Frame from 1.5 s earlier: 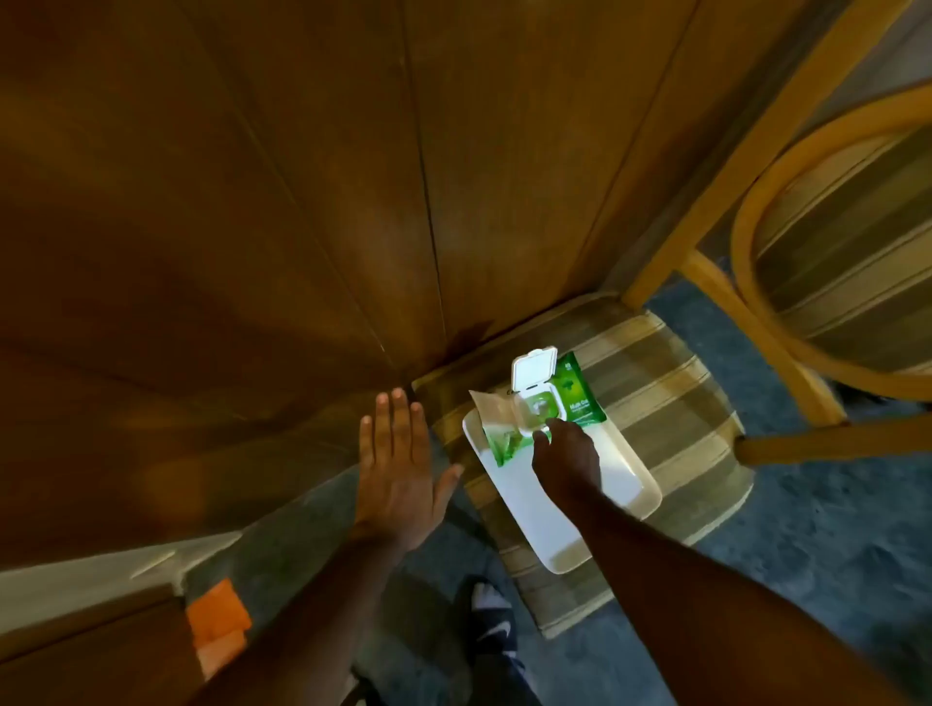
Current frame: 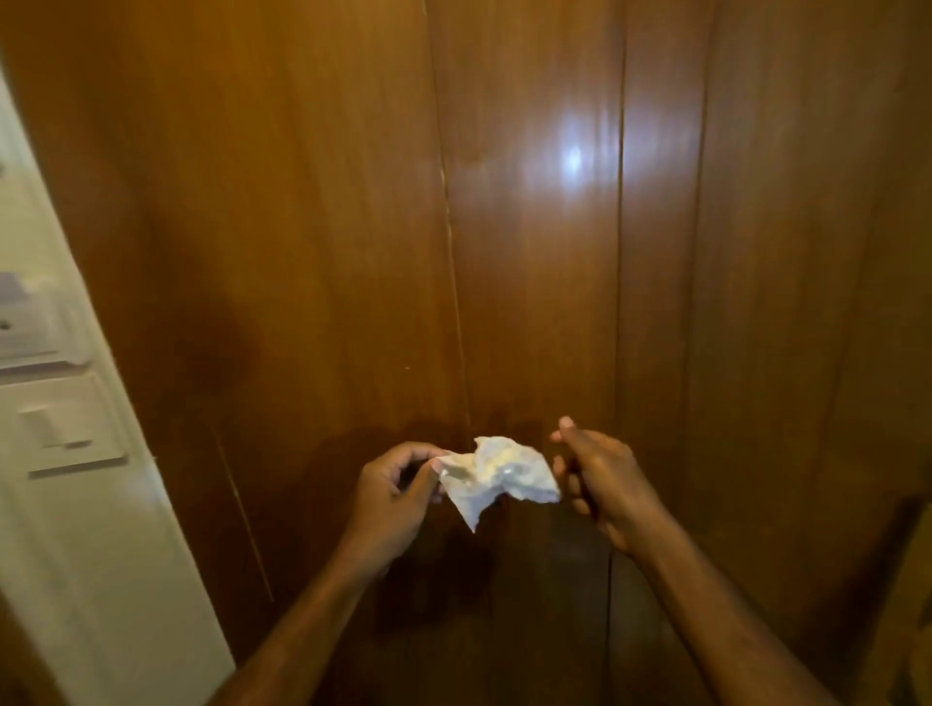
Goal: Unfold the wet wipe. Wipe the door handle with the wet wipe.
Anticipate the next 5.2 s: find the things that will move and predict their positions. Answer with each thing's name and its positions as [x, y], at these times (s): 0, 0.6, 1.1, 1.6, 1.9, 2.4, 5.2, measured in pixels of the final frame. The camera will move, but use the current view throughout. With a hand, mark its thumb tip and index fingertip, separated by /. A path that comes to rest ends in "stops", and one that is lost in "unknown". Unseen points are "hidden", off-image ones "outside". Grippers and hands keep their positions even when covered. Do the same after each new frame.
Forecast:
white wet wipe: [495, 475] [434, 481] [459, 465] [434, 487] [414, 481] [390, 503] hidden
left hand: [436, 463]/[450, 459] [420, 437]/[421, 427] [377, 447]/[392, 440] [377, 431]/[398, 433] [323, 433]/[341, 425] [231, 534]/[246, 518] outside
right hand: [551, 430]/[540, 454] [435, 533]/[450, 447] [531, 409]/[515, 403] [461, 474]/[452, 452] [489, 463]/[455, 458] [418, 459]/[375, 452] unknown

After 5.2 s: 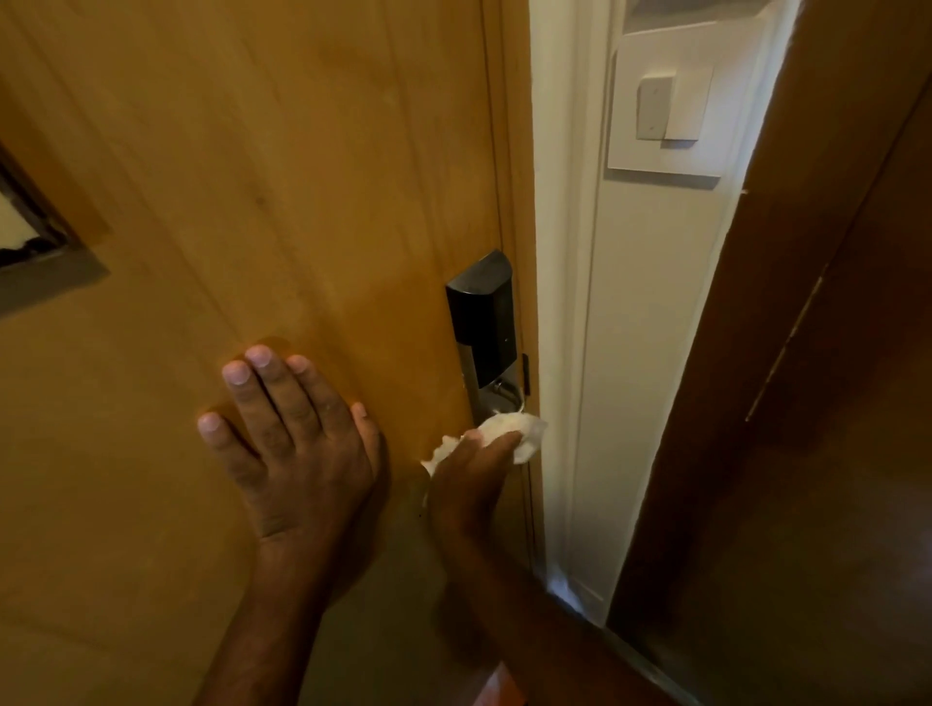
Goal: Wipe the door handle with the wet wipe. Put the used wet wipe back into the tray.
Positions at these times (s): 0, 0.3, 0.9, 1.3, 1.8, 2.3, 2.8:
white wet wipe: hidden [509, 420] [580, 427] [705, 362] outside outside outside
left hand: [350, 399]/[276, 355] [354, 399]/[279, 356] [353, 399]/[285, 353] [542, 352]/[521, 278] outside outside outside

